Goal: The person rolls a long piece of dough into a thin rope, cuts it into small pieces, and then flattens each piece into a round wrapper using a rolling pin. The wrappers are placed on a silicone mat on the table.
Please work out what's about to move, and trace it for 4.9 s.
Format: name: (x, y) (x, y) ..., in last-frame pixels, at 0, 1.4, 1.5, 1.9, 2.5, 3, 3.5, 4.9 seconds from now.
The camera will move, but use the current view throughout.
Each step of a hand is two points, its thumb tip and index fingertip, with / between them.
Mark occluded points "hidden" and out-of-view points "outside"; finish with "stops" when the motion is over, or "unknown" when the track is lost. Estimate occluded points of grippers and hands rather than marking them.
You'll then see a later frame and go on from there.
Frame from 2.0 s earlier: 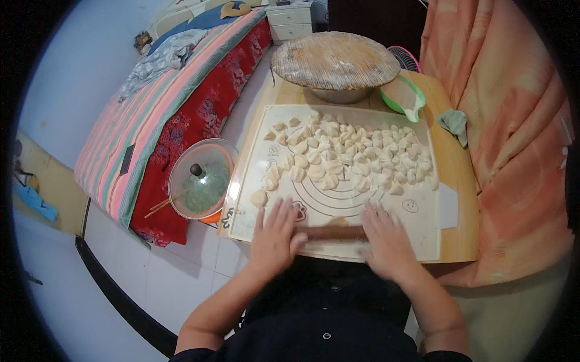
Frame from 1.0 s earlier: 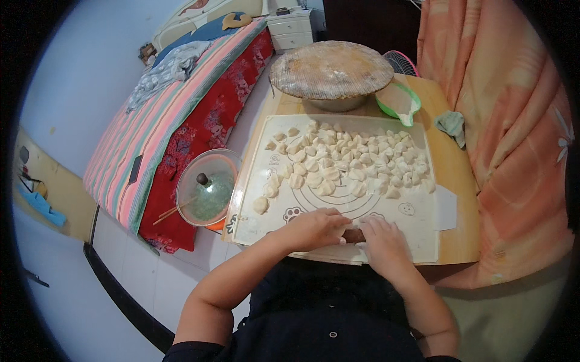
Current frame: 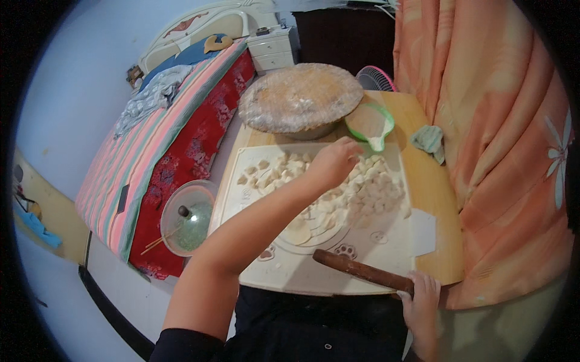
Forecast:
wooden rolling pin: (364, 271) (379, 244) (378, 246) (379, 244) (310, 262) (303, 273) (306, 271) (299, 250)
dough wrapper: (297, 232) (297, 232) (297, 232) (302, 233) (306, 253) (309, 269) (314, 259) (303, 264)
left hand: (355, 161)/(359, 152) (360, 277)/(359, 247) (369, 265)/(374, 238) (298, 253)/(304, 230) (279, 272)/(275, 246) (279, 292)/(269, 260) (301, 278)/(305, 250) (271, 236)/(265, 210)
right hand: (401, 294)/(410, 277) (408, 281)/(420, 263) (406, 284)/(417, 265) (408, 283)/(418, 266) (344, 280)/(350, 258) (336, 292)/(343, 255) (342, 285)/(339, 265) (319, 243)/(329, 212)

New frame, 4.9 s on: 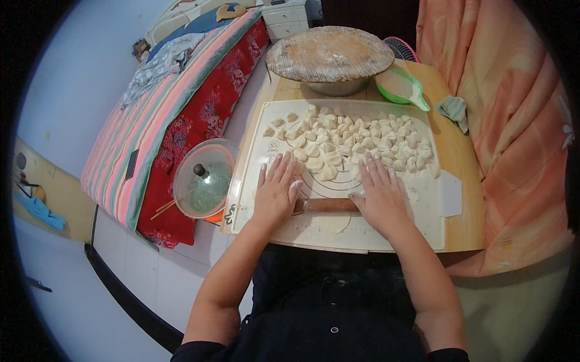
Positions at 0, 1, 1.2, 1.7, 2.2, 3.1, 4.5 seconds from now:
wooden rolling pin: (330, 205) (340, 226) (334, 201) (329, 227) (338, 233) (404, 185) (321, 199)
dough wrapper: (333, 221) (324, 210) (398, 209) stops
left hand: (300, 191)/(295, 163) (318, 218)/(326, 204) (313, 198)/(315, 175) (296, 251)/(287, 214) (310, 272)/(312, 234) (350, 196)/(344, 164) (306, 207)/(298, 178)
right hand: (351, 199)/(362, 166) (370, 241)/(374, 219) (355, 210)/(363, 184) (348, 262)/(358, 224) (367, 263)/(381, 227) (427, 229)/(436, 216) (342, 196)/(354, 167)

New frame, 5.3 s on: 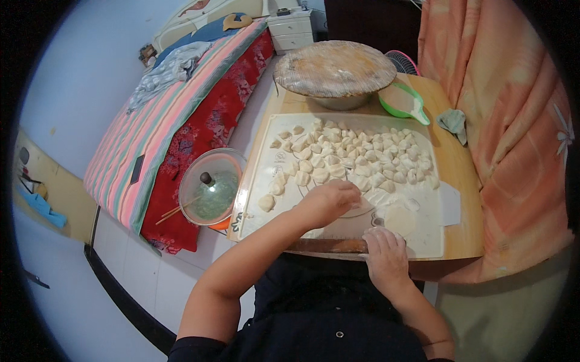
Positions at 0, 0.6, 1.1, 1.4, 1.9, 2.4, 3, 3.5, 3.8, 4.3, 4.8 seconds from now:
wooden rolling pin: (333, 245) (336, 228) (333, 220) (336, 221) (334, 225) (327, 222) (317, 227) (330, 223) (327, 228) (316, 229) (325, 237)
dough wrapper: (357, 207) (332, 212) (332, 212) (332, 212) (327, 210) (303, 226) (303, 226) (303, 226) (311, 217) (321, 237) (326, 223)
left hand: (352, 206)/(357, 202) (309, 227)/(315, 207) (312, 232)/(304, 202) (319, 239)/(311, 209) (320, 234)/(323, 210) (308, 217)/(309, 199) (293, 228)/(286, 201) (307, 225)/(306, 202) (315, 223)/(318, 213) (301, 255)/(290, 222) (312, 234)/(312, 218)
right hand: (370, 251)/(367, 235) (359, 239)/(364, 215) (352, 228)/(362, 193) (359, 226)/(367, 192) (363, 233)/(362, 212) (342, 224)/(352, 197) (334, 236)/(346, 199) (351, 228)/(354, 205) (347, 239)/(349, 219) (340, 243)/(340, 208) (354, 249)/(351, 227)

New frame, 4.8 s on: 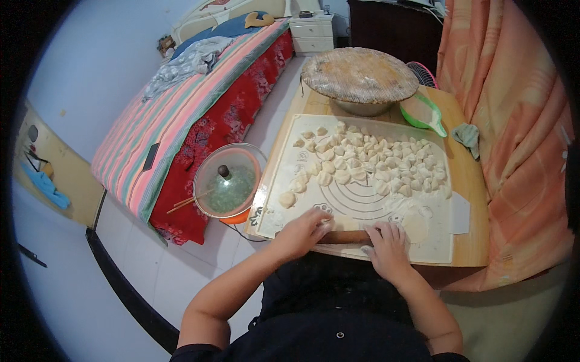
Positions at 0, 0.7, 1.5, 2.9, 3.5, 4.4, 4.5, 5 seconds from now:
wooden rolling pin: (341, 237) (368, 263) (369, 263) (338, 215) (344, 227) (345, 229) (336, 219) (337, 208)
dough wrapper: (343, 224) (340, 232) (382, 219) (413, 216) stops
left hand: (329, 233)/(329, 218) (341, 217)/(340, 211) (374, 233)/(377, 223) (322, 229)/(314, 198) (347, 224)/(344, 217) (318, 227)/(322, 204) (312, 217)/(308, 192) (319, 211)/(306, 185)
right hand: (368, 250)/(367, 229) (407, 275)/(408, 260) (403, 275)/(404, 259) (356, 218)/(372, 189) (363, 236)/(367, 218) (366, 237)/(369, 214) (357, 219)/(362, 194) (359, 193)/(368, 163)

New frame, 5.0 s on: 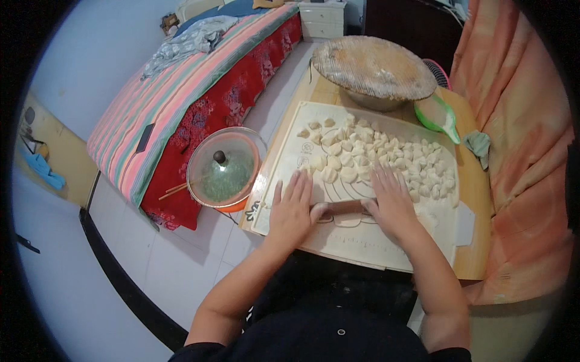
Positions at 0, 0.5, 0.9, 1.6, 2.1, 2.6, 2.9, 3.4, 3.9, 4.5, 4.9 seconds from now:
wooden rolling pin: (341, 207) (330, 202) (327, 201) (345, 214) (343, 227) (343, 238) (346, 220) (334, 237) (383, 262) (445, 253) (459, 252)
dough wrapper: (347, 219) (347, 219) (347, 219) (347, 219) (347, 219) (356, 224) (342, 230) (342, 230) (342, 230) (342, 230) (451, 229)
left hand: (321, 209)/(309, 180) (309, 205)/(292, 175) (303, 205)/(289, 180) (314, 218)/(307, 185) (311, 249)/(306, 213) (348, 214)/(354, 208) (321, 200)/(326, 186) (305, 238)/(309, 214) (331, 219)/(332, 209) (410, 202)/(409, 197) (423, 210)/(422, 204)
right hand: (365, 194)/(377, 162) (353, 201)/(364, 168) (348, 189)/(354, 159) (362, 245)/(378, 206) (368, 257)/(380, 220) (377, 253)/(373, 238) (379, 238)/(376, 220) (368, 256)/(364, 236) (421, 287)/(422, 271) (454, 295)/(467, 283) (458, 296)/(471, 283)

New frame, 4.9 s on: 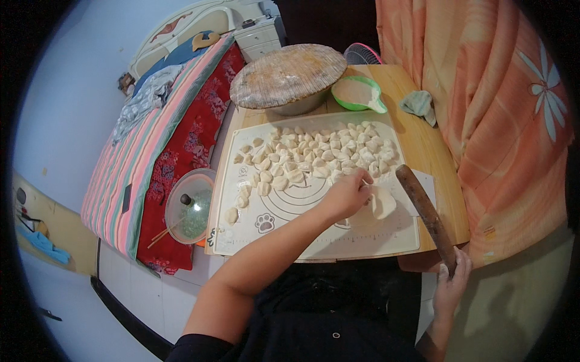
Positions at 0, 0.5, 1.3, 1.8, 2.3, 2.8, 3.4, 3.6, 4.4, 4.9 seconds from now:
wooden rolling pin: (428, 221) (410, 214) (338, 206) (396, 194) (379, 199) (311, 201) (295, 231) (291, 212) (301, 256) (308, 256)
dough wrapper: (382, 203) (372, 218) (374, 212) stops
small dough piece: (242, 201) (242, 201) (292, 230) (302, 230) (311, 226) (300, 226) (299, 218) (299, 218) (299, 212) (320, 201)
left hand: (366, 192)/(365, 186) (367, 239)/(372, 208) (312, 238)/(312, 211) (301, 218)/(304, 207) (320, 240)/(332, 211) (289, 247)/(294, 216) (278, 249)/(268, 217) (274, 219)/(263, 195) (297, 221)/(297, 215) (315, 203)/(320, 197)
right hand: (443, 266)/(455, 249) (430, 262)/(440, 242) (380, 249)/(381, 225) (417, 247)/(425, 227) (407, 249)/(413, 228) (353, 232)/(353, 211) (322, 248)/(329, 210) (312, 210)/(320, 182) (346, 255)/(339, 242) (351, 258)/(345, 244)

